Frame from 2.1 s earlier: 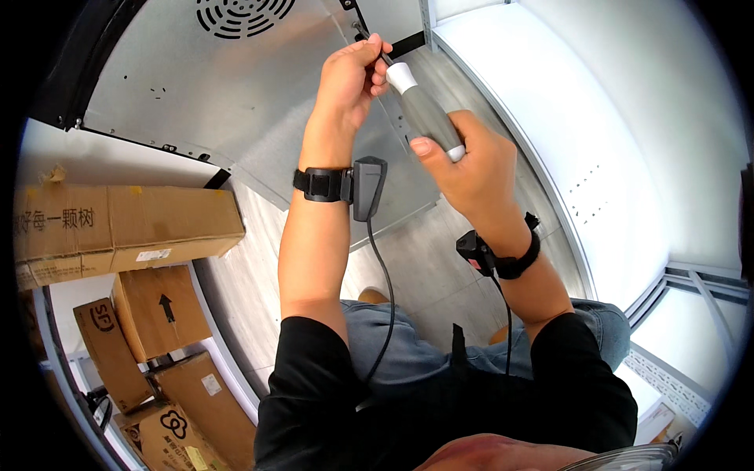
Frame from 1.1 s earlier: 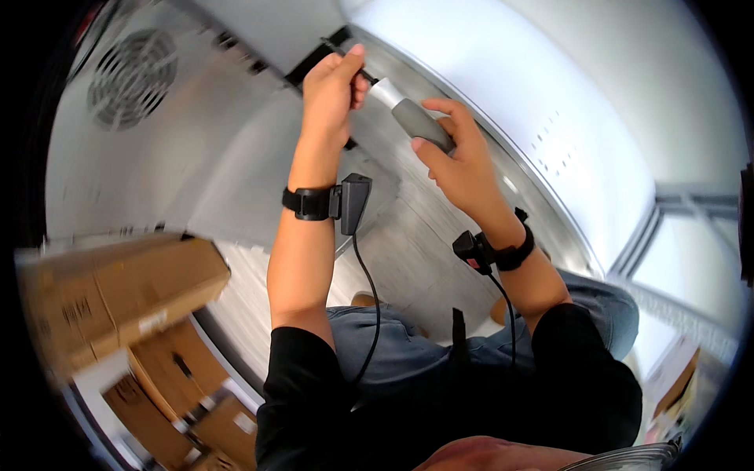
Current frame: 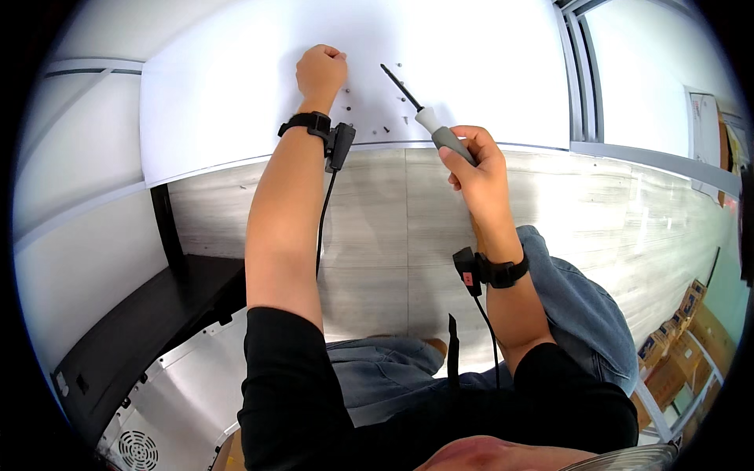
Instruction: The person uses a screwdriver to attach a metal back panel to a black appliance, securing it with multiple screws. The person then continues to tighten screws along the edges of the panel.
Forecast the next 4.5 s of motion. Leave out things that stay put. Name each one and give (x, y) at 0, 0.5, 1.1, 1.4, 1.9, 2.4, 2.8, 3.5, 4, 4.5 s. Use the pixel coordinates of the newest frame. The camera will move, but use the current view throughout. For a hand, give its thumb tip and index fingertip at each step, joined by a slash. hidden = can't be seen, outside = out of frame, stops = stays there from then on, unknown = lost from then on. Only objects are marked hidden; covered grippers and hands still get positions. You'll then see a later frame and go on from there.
gray and white screwdriver: (432, 125) (340, 205) (278, 342) (276, 375) (288, 428) (265, 460) (256, 452) (251, 449) (250, 450) (251, 455)
small metal screw: (344, 55) (257, 139) (177, 321) (202, 368) (241, 421) (215, 436) (206, 439) (204, 435) outside outside
left hand: (344, 55)/(335, 57) (251, 139)/(258, 135) (175, 320)/(177, 316) (201, 367)/(201, 360) (239, 419)/(240, 415) (215, 435)/(214, 431) (208, 437)/(203, 431) (207, 433)/(203, 430) (214, 435)/(209, 428) (214, 441)/(216, 435)
right hand: (443, 149)/(450, 137) (364, 234)/(362, 203) (319, 353)/(291, 332) (315, 372)/(285, 367) (316, 425)/(292, 419) (295, 458)/(279, 462) (285, 469)/outside (280, 468)/(267, 470) (280, 468)/(264, 470) (284, 470)/outside

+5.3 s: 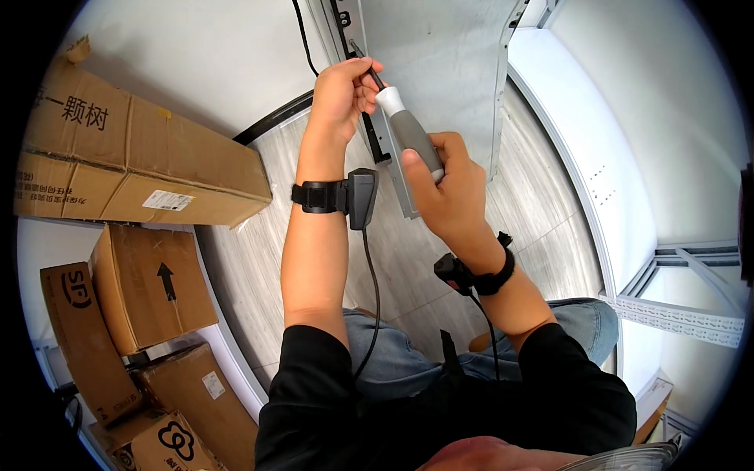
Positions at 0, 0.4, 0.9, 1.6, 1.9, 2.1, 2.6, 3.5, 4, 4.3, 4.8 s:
gray and white screwdriver: (396, 108) (394, 111) (393, 110) (396, 104) (392, 108) (394, 107) (397, 103) (609, 189) (626, 212) (626, 227) (631, 234)
left hand: (364, 57)/(381, 69) (371, 59)/(375, 71) (362, 57)/(374, 66) (365, 52)/(377, 66) (363, 56)/(377, 64) (368, 54)/(379, 64) (376, 49)/(376, 65) (605, 157)/(599, 166) (601, 183)/(596, 177) (598, 182)/(594, 171) (594, 178)/(590, 172)
right hand: (404, 159)/(430, 138) (406, 157)/(432, 135) (403, 157)/(431, 134) (404, 151)/(429, 133) (408, 142)/(415, 168) (402, 152)/(419, 138) (426, 139)/(408, 139) (619, 205)/(615, 198) (628, 221)/(625, 221) (627, 237)/(626, 236) (632, 245)/(631, 243)

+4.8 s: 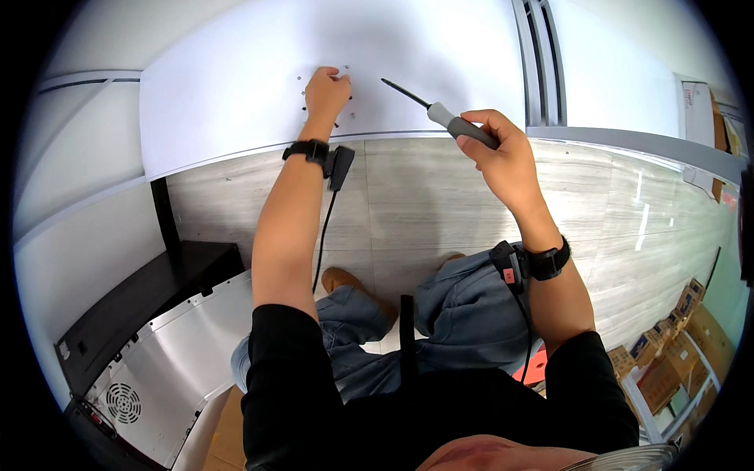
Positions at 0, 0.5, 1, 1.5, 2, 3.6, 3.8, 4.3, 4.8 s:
gray and white screwdriver: (445, 117) (393, 134) (393, 127) (285, 199) (275, 258) (275, 276) stops
small metal screw: hidden (337, 127) (329, 108) (225, 199) (238, 271) (249, 267) (249, 266) stops
left hand: (346, 77)/(337, 75) (336, 129)/(333, 122) (329, 108)/(329, 104) (231, 195)/(230, 189) (243, 261)/(241, 258) (252, 260)/(252, 259) (252, 260)/(251, 260) (251, 259)/(254, 257) (256, 259)/(259, 257)
right hand: (463, 139)/(465, 123) (410, 148)/(415, 132) (415, 147)/(417, 128) (308, 204)/(303, 189) (293, 256)/(290, 243) (285, 282)/(287, 271) stops

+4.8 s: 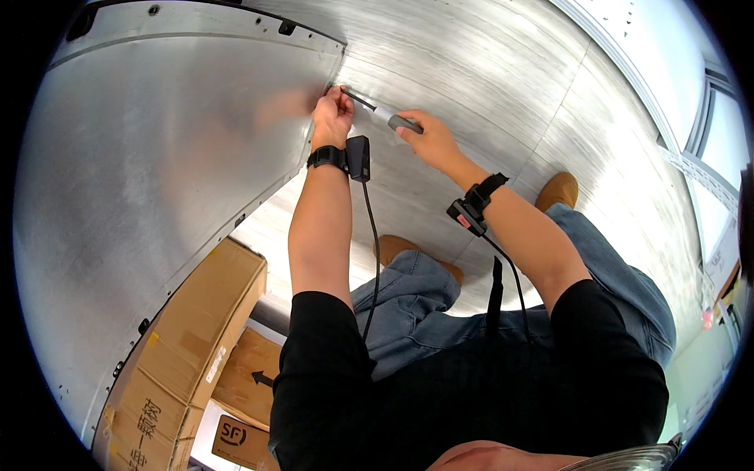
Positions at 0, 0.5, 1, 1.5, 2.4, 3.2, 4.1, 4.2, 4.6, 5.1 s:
right hand: (400, 130)/(401, 118) (397, 127)/(398, 115) (398, 125)/(398, 113) (396, 123)/(396, 112) (402, 115)/(405, 116) stops

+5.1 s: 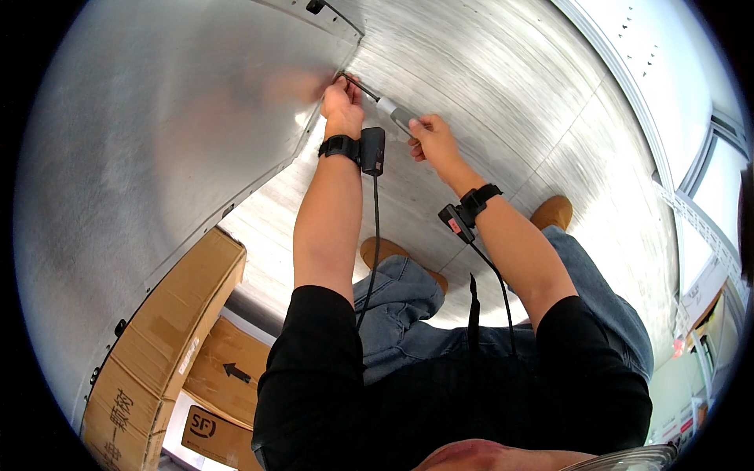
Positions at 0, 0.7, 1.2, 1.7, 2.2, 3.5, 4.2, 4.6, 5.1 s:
gray and white screwdriver: (388, 107) (390, 104) (388, 107) (389, 106) (386, 106) (387, 106) (390, 103) (397, 115) (475, 98)
left hand: (343, 78)/(344, 75) (343, 77)/(343, 75) (339, 78)/(346, 74) (344, 76)/(345, 74) (339, 77)/(346, 74) (340, 78)/(348, 74) (342, 78)/(347, 75) (345, 79)/(351, 76) (448, 41)/(447, 36)
right hand: (412, 119)/(415, 128) (411, 119)/(419, 121) (410, 121)/(416, 128) (416, 117)/(416, 126) (415, 120)/(415, 136) (419, 117)/(412, 136) (418, 112)/(414, 132) (421, 128)/(419, 142) (487, 117)/(485, 113)

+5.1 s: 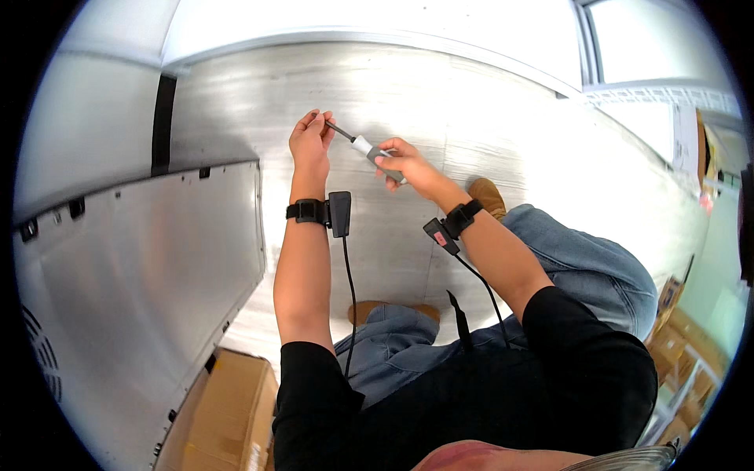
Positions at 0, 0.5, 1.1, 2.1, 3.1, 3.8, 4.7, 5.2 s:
gray and white screwdriver: (364, 147) (466, 116) (459, 111) (309, 259) (321, 248) (304, 246) stops
small metal screw: hidden (433, 30) (416, 41) (278, 263) (278, 238) (262, 233) stops
left hand: (319, 115)/(319, 111) (431, 44)/(418, 33) (415, 39)/(415, 41) (275, 264)/(281, 260) (275, 238)/(270, 234) (263, 232)/(264, 230) stops
right hand: (378, 158)/(379, 154) (472, 133)/(472, 128) (464, 130)/(467, 123) (328, 258)/(322, 250) (334, 255)/(335, 243) (319, 255)/(321, 242) (316, 250)/(315, 237) (320, 247)/(323, 234)

